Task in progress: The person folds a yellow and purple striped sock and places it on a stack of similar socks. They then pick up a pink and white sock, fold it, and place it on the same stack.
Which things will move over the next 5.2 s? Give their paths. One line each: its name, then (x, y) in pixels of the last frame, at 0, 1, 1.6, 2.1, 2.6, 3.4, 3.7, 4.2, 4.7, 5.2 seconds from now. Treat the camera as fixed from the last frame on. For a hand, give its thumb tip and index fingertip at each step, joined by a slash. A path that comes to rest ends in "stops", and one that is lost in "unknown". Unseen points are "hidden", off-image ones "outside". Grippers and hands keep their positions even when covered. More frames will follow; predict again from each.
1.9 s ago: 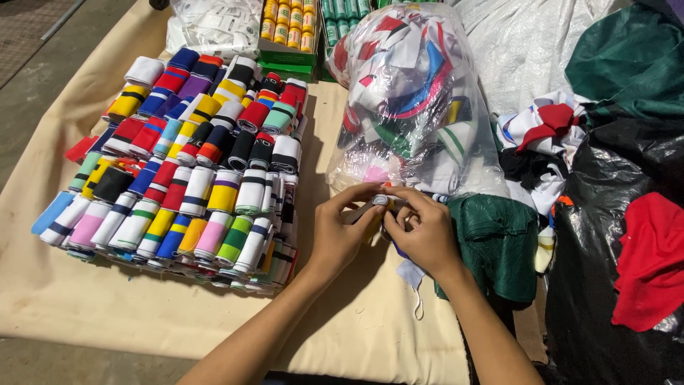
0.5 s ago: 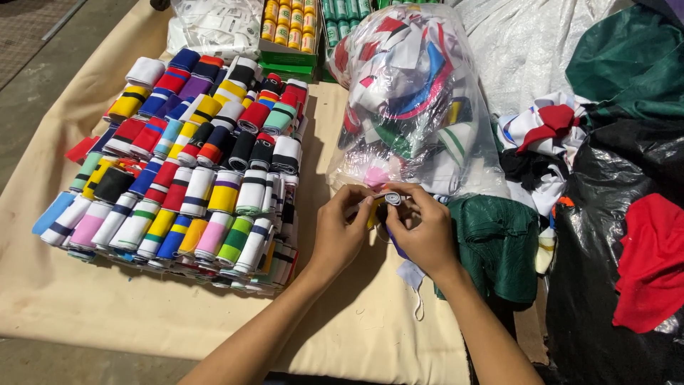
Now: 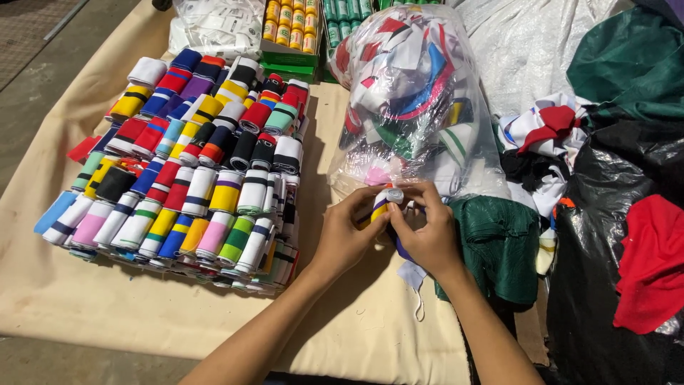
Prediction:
yellow, purple and white striped sock: (386, 204) (370, 203) (374, 205) (377, 202) (381, 208) (387, 206) stops
left hand: (397, 217)/(390, 189) (360, 205)/(359, 196) (374, 205)/(369, 198) (379, 200)/(362, 191) (381, 201)/(370, 192) (389, 209)/(381, 193) (391, 209)/(388, 198) (390, 210)/(389, 194) (378, 204)/(379, 192) (393, 209)/(392, 202)
right hand: (391, 203)/(397, 187) (381, 226)/(393, 188) (389, 226)/(386, 191) (384, 217)/(390, 189) (386, 209)/(395, 204) (389, 212)/(391, 193) (391, 208)/(392, 196) (389, 210)/(389, 191) (390, 208)/(398, 200) (390, 206)/(401, 201)

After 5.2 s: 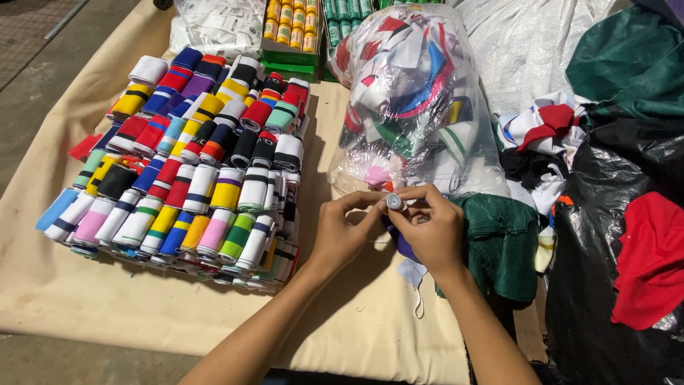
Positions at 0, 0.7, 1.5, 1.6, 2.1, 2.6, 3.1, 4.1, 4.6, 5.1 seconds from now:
yellow, purple and white striped sock: (392, 203) (390, 198) (391, 200) (393, 201) (391, 200) (392, 197) (388, 196) (123, 134) (102, 104) (152, 135)
left hand: (393, 207)/(392, 200) (390, 204)/(383, 189) (378, 199)/(382, 186) (389, 205)/(385, 191) (377, 204)/(371, 179) (396, 207)/(382, 185) (385, 198)/(378, 175) (97, 171)/(95, 157) (91, 160)/(95, 148) (139, 183)/(168, 130)
right hand: (390, 204)/(401, 199) (394, 205)/(392, 191) (401, 198)/(398, 195) (401, 197)/(397, 192) (405, 195)/(402, 192) (392, 205)/(401, 193) (390, 208)/(391, 192) (189, 116)/(173, 102) (169, 87)/(163, 79) (204, 120)/(198, 117)

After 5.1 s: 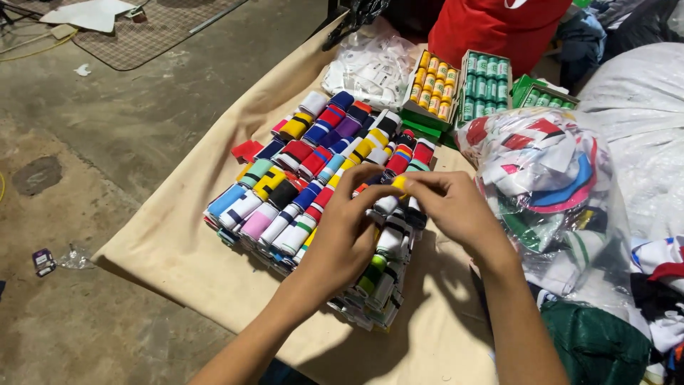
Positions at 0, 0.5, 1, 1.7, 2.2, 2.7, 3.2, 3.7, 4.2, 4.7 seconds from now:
yellow, purple and white striped sock: (393, 194) (334, 240) (298, 214) (304, 201) (311, 207) (314, 204) (313, 198) stops
left hand: (361, 224)/(402, 192) (309, 262)/(332, 226) (292, 229)/(285, 212) (301, 211)/(293, 193) (312, 214)/(312, 189) (314, 216)/(312, 193) (315, 213)/(311, 190) (347, 219)/(355, 210) (523, 266)/(513, 258) (493, 264)/(505, 248)
right hand: (406, 181)/(393, 173) (342, 225)/(334, 226) (302, 202)/(298, 192) (306, 191)/(305, 181) (312, 196)/(311, 195) (316, 198)/(314, 193) (314, 196)/(313, 193) (370, 208)/(371, 209) (488, 334)/(500, 301) (519, 325)/(517, 298)

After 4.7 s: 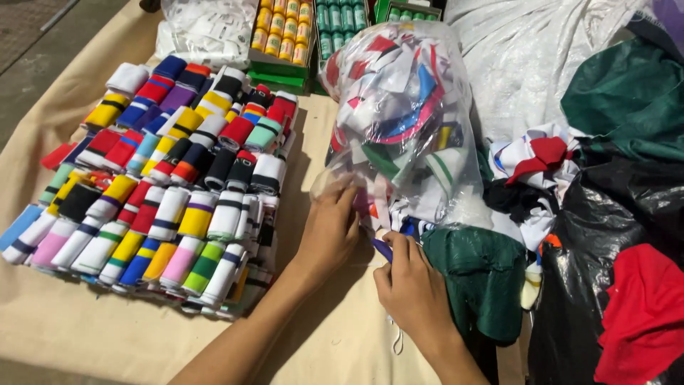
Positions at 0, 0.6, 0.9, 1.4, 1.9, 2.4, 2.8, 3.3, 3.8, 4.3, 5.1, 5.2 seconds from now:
pink and white sock: (361, 200) (360, 214) (367, 222) (360, 232) (366, 237) (373, 242) (376, 241) (357, 269) (357, 271) (363, 263) stops
left hand: (351, 211)/(361, 190) (345, 192)/(347, 210) (352, 191)/(359, 208) (328, 192)/(334, 204) (320, 188)/(333, 178) (326, 193)/(331, 173) (319, 193)/(329, 179) (343, 199)/(344, 210) (360, 220)/(357, 191) (373, 215)/(359, 200) (377, 220)/(362, 197) (378, 225)/(362, 199)
right hand: (389, 266)/(385, 239) (366, 249)/(379, 227) (375, 245)/(381, 245) (386, 251)/(383, 261) (396, 276)/(390, 243) (410, 256)/(406, 234) (419, 248)/(418, 246) (360, 315)/(367, 283) (376, 224)/(374, 224) (385, 216)/(397, 202) (387, 225)/(408, 196) (393, 219)/(413, 193)

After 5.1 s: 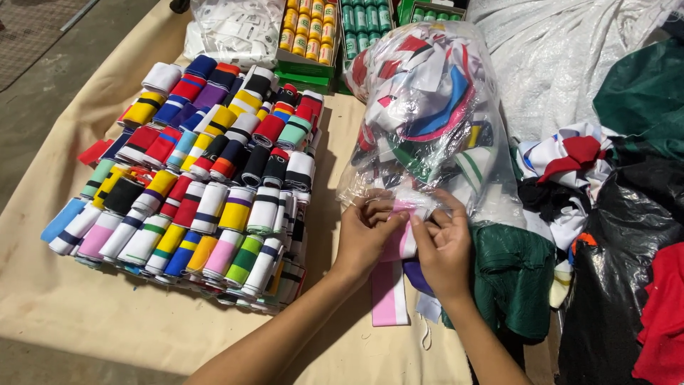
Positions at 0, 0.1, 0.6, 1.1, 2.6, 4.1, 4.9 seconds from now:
pink and white sock: (391, 259) (391, 260) (393, 260) (392, 264) (382, 272) (389, 270) (383, 274)
purple-handled thread snips: (416, 276) (416, 276) (416, 276) (416, 276) (438, 249) (437, 228) (420, 249)
left hand: (406, 218)/(389, 195) (407, 223)/(390, 198) (412, 212)/(403, 212) (413, 221)/(405, 222) (381, 230)/(382, 207) (405, 241)/(396, 228) (393, 244)/(391, 216)
right hand: (415, 223)/(437, 195) (422, 217)/(442, 192) (423, 213)/(430, 196) (419, 216)/(420, 214) (427, 255)/(441, 258) (405, 231)/(410, 231) (419, 244)/(406, 268)

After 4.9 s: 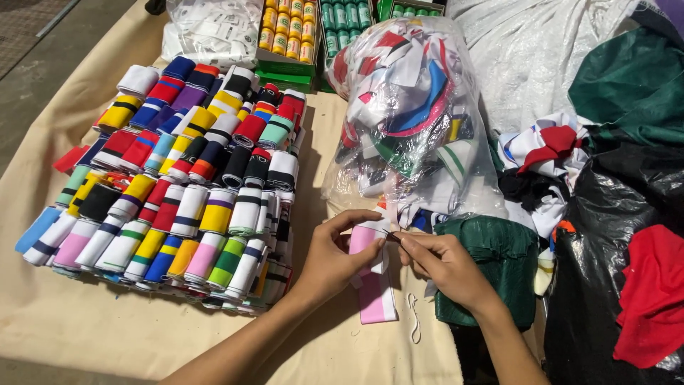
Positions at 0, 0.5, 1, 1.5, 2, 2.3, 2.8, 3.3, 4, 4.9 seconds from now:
right hand: (406, 238)/(394, 262) (400, 244)/(383, 252) (398, 242)/(389, 264) (401, 242)/(385, 253) (402, 245)/(387, 258) (399, 244)/(385, 259) (403, 244)/(384, 246) (401, 244)/(382, 244) (400, 242)/(382, 239) (400, 244)/(382, 246)

